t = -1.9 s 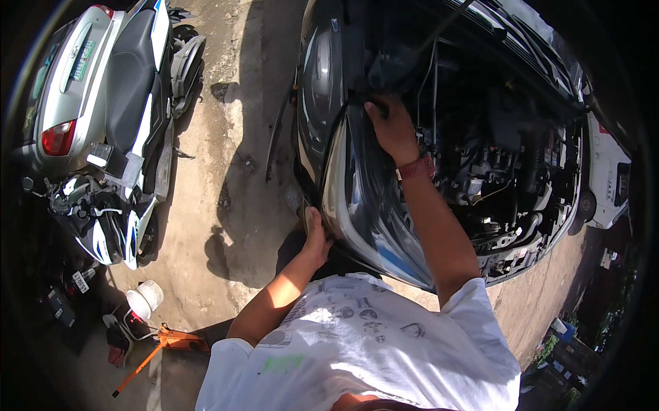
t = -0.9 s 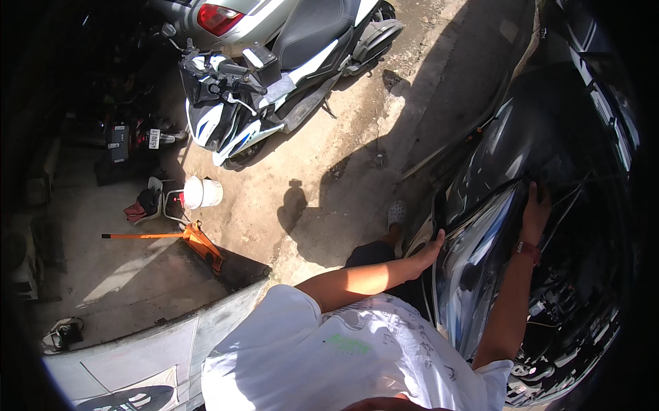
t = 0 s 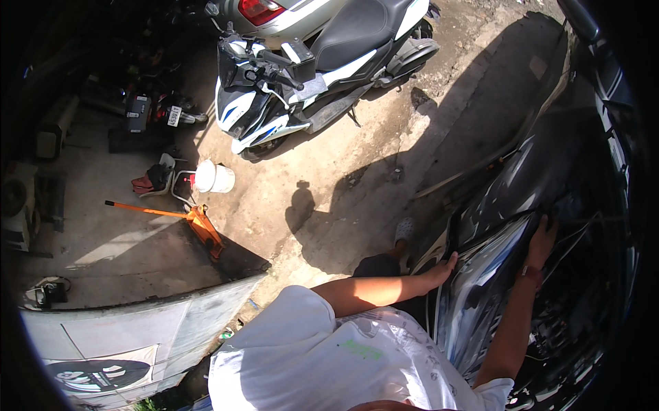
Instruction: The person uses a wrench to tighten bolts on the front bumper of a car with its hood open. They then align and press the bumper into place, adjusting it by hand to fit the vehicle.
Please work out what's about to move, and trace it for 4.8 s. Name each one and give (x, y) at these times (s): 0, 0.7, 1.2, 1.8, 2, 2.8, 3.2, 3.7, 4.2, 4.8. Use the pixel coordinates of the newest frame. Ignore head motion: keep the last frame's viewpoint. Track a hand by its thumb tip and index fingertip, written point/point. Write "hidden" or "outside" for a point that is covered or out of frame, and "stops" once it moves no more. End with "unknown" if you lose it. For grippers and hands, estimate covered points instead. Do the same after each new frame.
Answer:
left hand: (457, 252)/(450, 262) (461, 244)/(458, 253) (457, 247)/(449, 253) (443, 246)/(441, 261) (443, 250)/(443, 264) (449, 260)/(448, 278) (448, 262)/(448, 276) (443, 257)/(443, 264) (448, 248)/(446, 256) (452, 249)/(445, 252)
right hand: (546, 214)/(553, 213) (547, 215)/(553, 215) (545, 215)/(553, 215) (545, 213)/(544, 216) (547, 213)/(547, 217) (563, 218)/(562, 222) (556, 216)/(558, 219) (551, 214)/(549, 219) (542, 213)/(546, 217) (542, 211)/(544, 215)

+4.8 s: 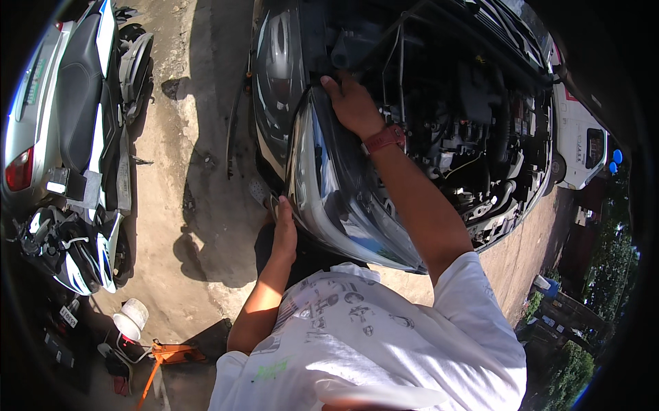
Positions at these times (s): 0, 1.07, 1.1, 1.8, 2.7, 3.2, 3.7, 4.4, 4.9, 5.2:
clear car headlight assembly: (338, 185) (356, 202) (356, 196) (350, 190) (349, 188) (349, 186) (341, 191) (342, 191) (339, 187) (337, 184)
left hand: (280, 197)/(286, 195) (294, 195)/(297, 194) (296, 194)/(301, 195) (302, 185)/(297, 186) (293, 178)/(298, 183) (292, 174)/(303, 183) (291, 182)/(302, 185) (287, 185)/(294, 185) (303, 197)/(287, 189) (304, 198)/(286, 189)
right hand: (324, 76)/(335, 73) (333, 80)/(342, 74) (332, 80)/(341, 73) (335, 75)/(348, 69) (333, 75)/(342, 69) (333, 76)/(343, 69) (329, 83)/(338, 76) (329, 79)/(336, 74) (323, 78)/(337, 73) (324, 79)/(339, 69)

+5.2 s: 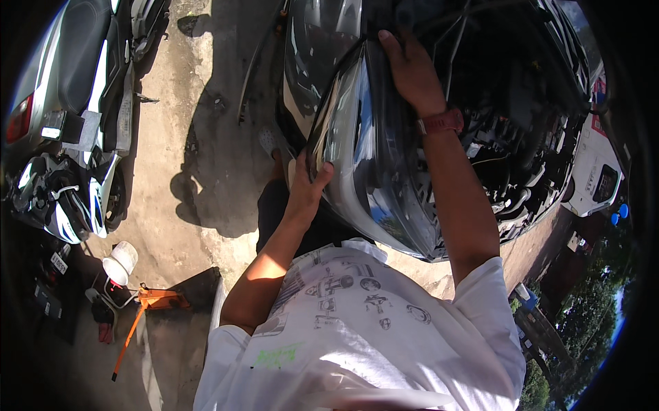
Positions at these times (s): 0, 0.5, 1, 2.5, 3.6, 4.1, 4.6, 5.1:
clear car headlight assembly: (371, 154) (370, 154) (366, 160) (366, 149) (365, 141) (367, 144) (368, 147) (380, 149)
left hand: (330, 164)/(307, 147) (323, 167)/(305, 151) (286, 167)/(311, 155) (314, 179)/(313, 163) (292, 152)/(307, 157) (292, 149)/(311, 151) (294, 159)/(317, 154) (297, 166)/(316, 155)
right hand: (382, 33)/(397, 27) (381, 34)/(392, 31) (394, 30)/(409, 31) (408, 31)/(415, 39) (383, 36)/(391, 38) (395, 32)/(401, 34) (410, 30)/(424, 36) (431, 29)/(436, 38)

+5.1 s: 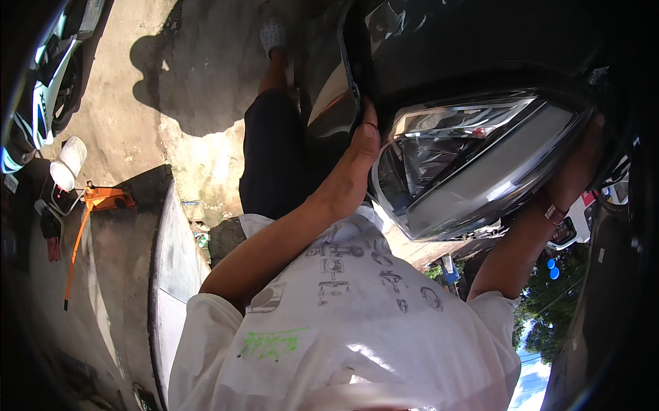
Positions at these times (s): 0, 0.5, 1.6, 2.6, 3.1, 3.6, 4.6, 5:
clear car headlight assembly: (476, 162) (457, 163) (461, 136) (471, 147) (463, 150) (444, 156) (450, 143) (449, 150)
dark gray front bumper: (335, 101) (329, 117) (322, 86) (337, 85) (337, 81) (333, 95) stops
left hand: (361, 123)/(370, 102) (351, 111)/(368, 86) (356, 93)/(346, 90) (364, 88)/(363, 84) (352, 93)/(359, 82) (360, 93)/(369, 97) (366, 82)/(360, 78) (348, 90)/(352, 72)
right hand: (594, 107)/(575, 95) (591, 92)/(574, 77) (545, 118)/(548, 98) (549, 121)/(545, 98) (554, 122)/(549, 102) (545, 114)/(539, 92) (577, 71)/(551, 53) (576, 71)/(555, 56)

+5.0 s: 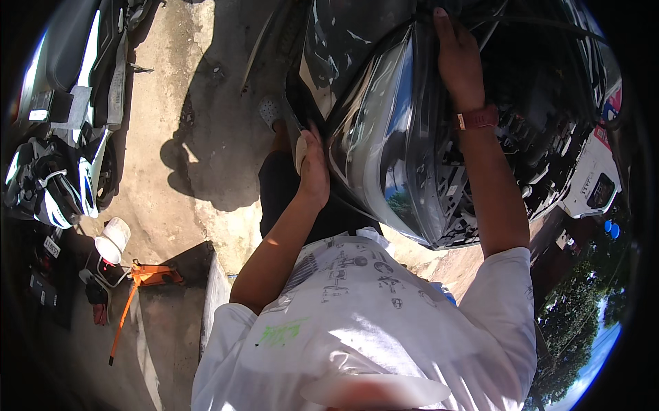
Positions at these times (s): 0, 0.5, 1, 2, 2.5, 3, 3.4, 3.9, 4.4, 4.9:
clear car headlight assembly: (391, 142) (408, 142) (400, 146) (406, 144) (407, 144) (406, 150) (415, 148) (416, 149) (401, 140) (402, 141)
dark gray front bumper: (300, 139) (300, 139) (300, 139) (301, 143) (296, 148) (291, 151) (300, 151) (301, 147) (299, 139) (299, 139)
right hand: (436, 10)/(434, 15) (447, 19)/(456, 16) (456, 13)/(463, 17) (458, 12)/(459, 17) (456, 10)/(462, 19) (456, 8)/(460, 18) (462, 9)/(465, 18) (468, 19)/(465, 25) (444, 21)/(447, 28) (454, 21)/(460, 30)

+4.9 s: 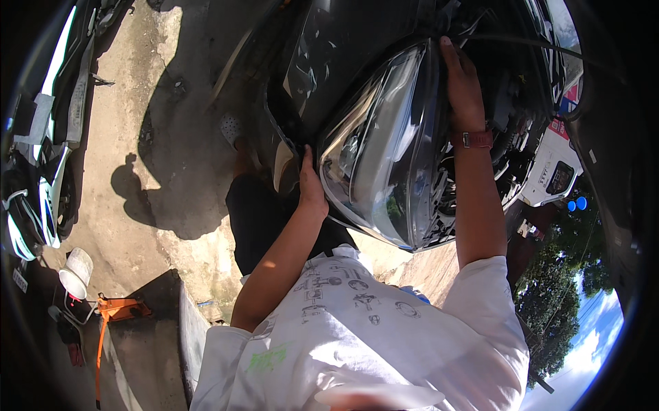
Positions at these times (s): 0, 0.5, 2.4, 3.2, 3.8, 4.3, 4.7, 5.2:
clear car headlight assembly: (386, 149) (400, 155) (369, 149) (373, 145) (380, 156) (375, 155) (371, 151) (371, 151)
left hand: (306, 146)/(326, 143) (316, 148)/(326, 156) (286, 148)/(303, 144) (291, 145)/(310, 141) (296, 146)/(316, 143) (293, 146)/(309, 143) (292, 147)/(309, 144) (299, 145)/(320, 141)
right hand: (444, 37)/(440, 44) (461, 42)/(459, 40) (412, 35)/(410, 38) (413, 27)/(409, 32) (393, 26)/(405, 34) (383, 27)/(404, 47) (382, 25)/(401, 48) (389, 26)/(408, 43)

